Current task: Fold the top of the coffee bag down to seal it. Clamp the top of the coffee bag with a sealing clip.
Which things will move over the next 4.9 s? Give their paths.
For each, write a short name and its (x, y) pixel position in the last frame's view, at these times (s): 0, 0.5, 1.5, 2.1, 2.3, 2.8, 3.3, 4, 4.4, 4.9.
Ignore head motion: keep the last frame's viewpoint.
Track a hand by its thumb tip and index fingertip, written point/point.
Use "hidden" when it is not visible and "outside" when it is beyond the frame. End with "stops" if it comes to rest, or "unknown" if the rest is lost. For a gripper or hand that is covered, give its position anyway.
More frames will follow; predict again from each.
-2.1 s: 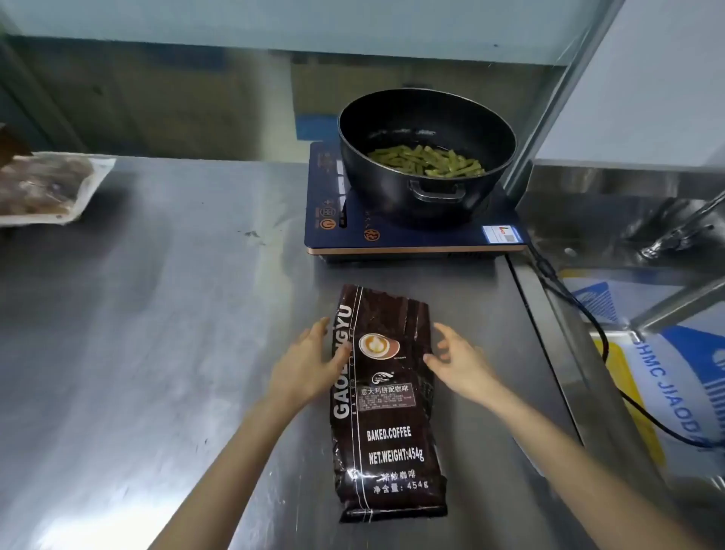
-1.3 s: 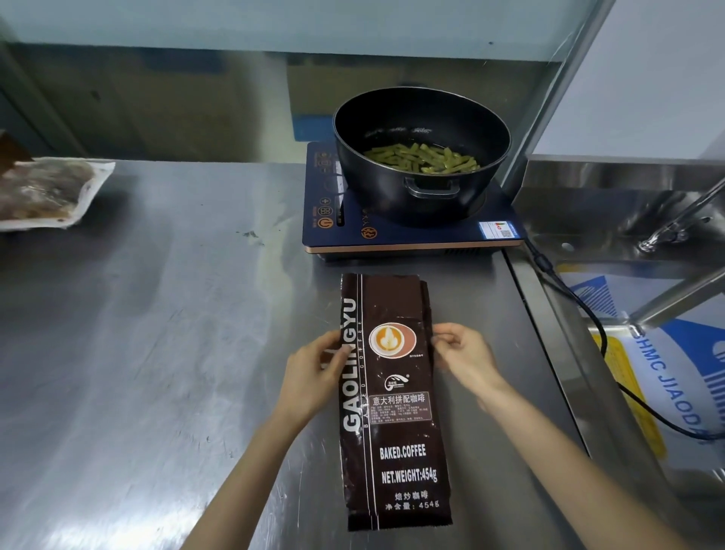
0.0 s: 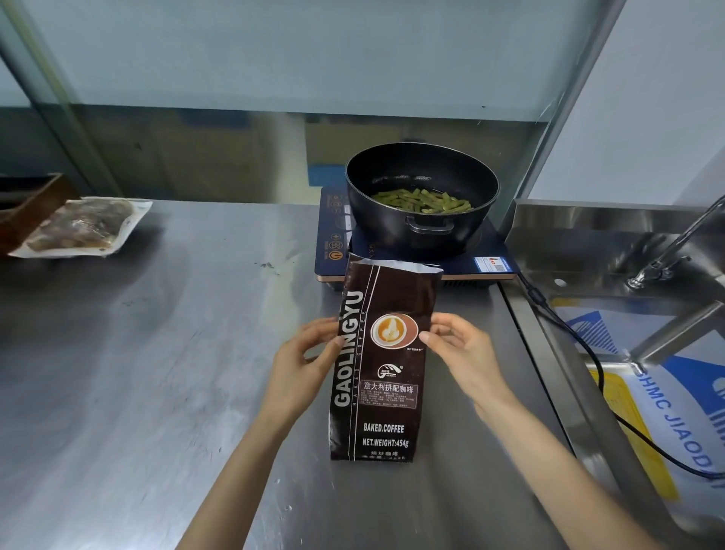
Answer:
dark brown coffee bag: (383, 363) (384, 370) (383, 388) stops
left hand: (339, 333)/(351, 325) (337, 331)/(340, 319) (334, 328)/(341, 328) (329, 317)/(343, 323) (334, 324)/(342, 322) (345, 348)/(345, 322) stops
right hand: (420, 330)/(425, 317) (421, 329)/(423, 315) (447, 292)/(412, 320) (428, 335)/(415, 319) (424, 338)/(416, 317) (415, 354)/(416, 330) (415, 350)/(418, 337) (457, 366)/(451, 349) (490, 425)/(492, 400) (499, 428)/(491, 409)

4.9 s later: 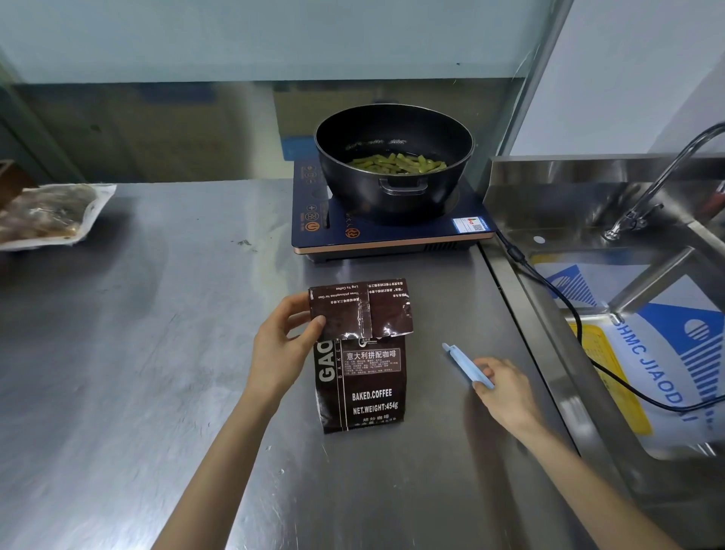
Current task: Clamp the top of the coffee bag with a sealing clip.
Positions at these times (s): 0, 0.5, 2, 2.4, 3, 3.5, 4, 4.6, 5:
light blue sealing clip: (480, 380) (455, 314) (363, 316) (363, 313) (373, 314) (378, 308) (417, 268) (388, 294) (359, 297)
left hand: (321, 314)/(321, 295) (322, 315)/(310, 280) (306, 293)/(331, 301) (305, 291)/(330, 296) (304, 286)/(331, 296) (310, 289)/(332, 289) (320, 307)/(321, 278) (319, 315)/(316, 283) (317, 317)/(314, 283)
right hand: (480, 382)/(472, 364) (451, 318)/(440, 294) (372, 321)/(357, 302) (371, 319)/(361, 300) (407, 329)/(400, 324) (422, 313)/(412, 308) (461, 280)/(452, 272) (428, 293)/(416, 281) (401, 293)/(394, 274)

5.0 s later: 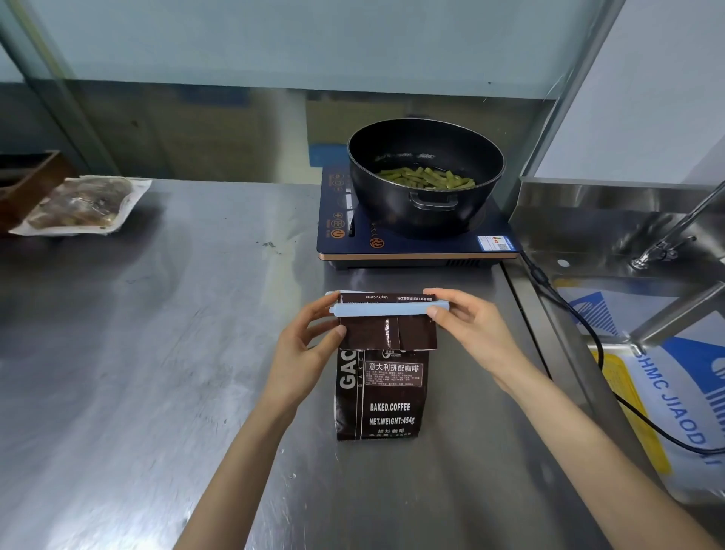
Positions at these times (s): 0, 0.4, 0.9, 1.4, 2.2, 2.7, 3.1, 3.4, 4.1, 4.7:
light blue sealing clip: (390, 308) (381, 306) (378, 308) (378, 307) (373, 308) (373, 309) (373, 310) (373, 310) (375, 309) (370, 306)
left hand: (343, 325)/(344, 291) (342, 324)/(344, 290) (337, 309)/(308, 284) (336, 307)/(332, 295) (332, 306)/(327, 296) (327, 307)/(326, 299) (328, 309)/(327, 305) (327, 306)/(322, 308) (346, 334)/(344, 320) (345, 334)/(345, 321)
right hand: (427, 307)/(422, 288) (420, 307)/(415, 286) (419, 307)/(412, 289) (421, 310)/(414, 292) (356, 303)/(352, 271) (352, 302)/(348, 289) (353, 300)/(348, 289) (350, 302)/(347, 288) (352, 302)/(349, 289) (425, 295)/(424, 272)

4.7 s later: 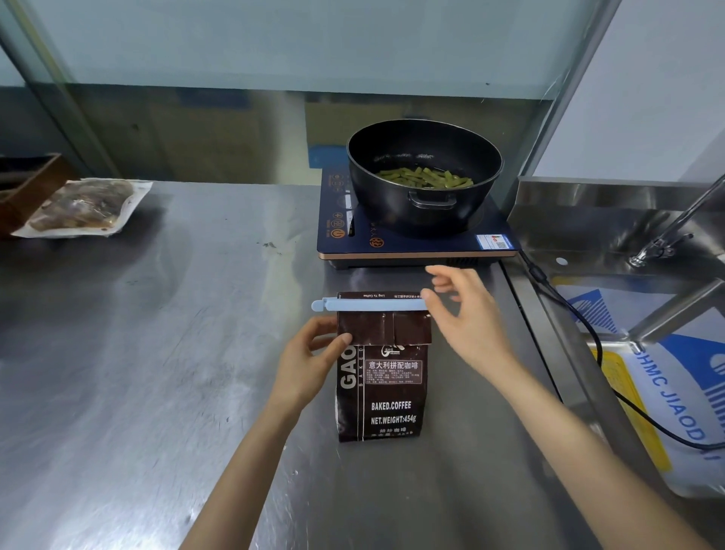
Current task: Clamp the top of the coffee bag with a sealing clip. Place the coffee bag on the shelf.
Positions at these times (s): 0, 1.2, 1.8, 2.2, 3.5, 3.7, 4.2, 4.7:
dark brown coffee bag: (382, 366) (382, 366) (400, 369) (460, 389) hidden hidden hidden hidden
light blue sealing clip: (372, 304) (374, 300) (404, 297) (479, 307) hidden hidden hidden hidden
left hand: (347, 332)/(347, 319) (343, 371)/(349, 367) (357, 361)/(367, 359) (418, 368)/(432, 370) unknown
right hand: (425, 292)/(425, 270) (416, 362)/(414, 355) (439, 369)/(437, 356) (515, 400)/(509, 379) unknown

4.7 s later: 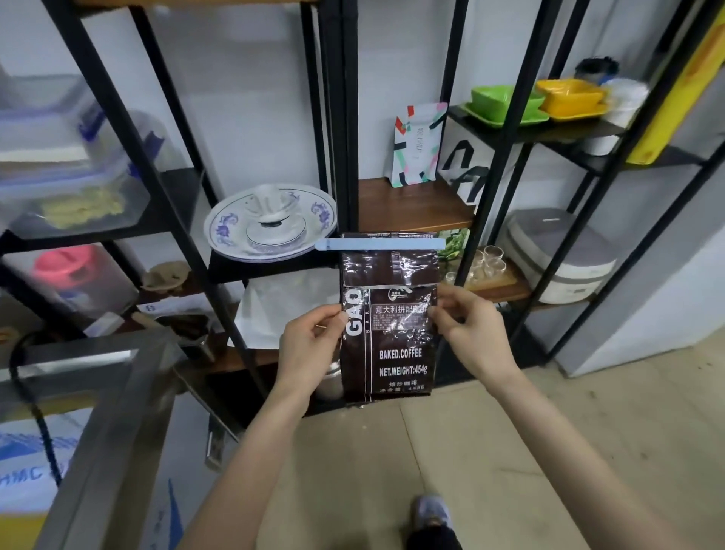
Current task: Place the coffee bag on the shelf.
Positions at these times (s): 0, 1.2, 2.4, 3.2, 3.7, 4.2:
dark brown coffee bag: (389, 319) (442, 178) (424, 141) (421, 147) stops
light blue sealing clip: (381, 244) (432, 134) (420, 108) (416, 114) stops
left hand: (345, 312)/(354, 308) (416, 176)/(413, 174) (404, 144)/(399, 143) (404, 150)/(399, 146) stops
right hand: (430, 304)/(427, 285) (467, 167)/(461, 160) (445, 140)/(441, 131) (437, 148)/(437, 140) stops

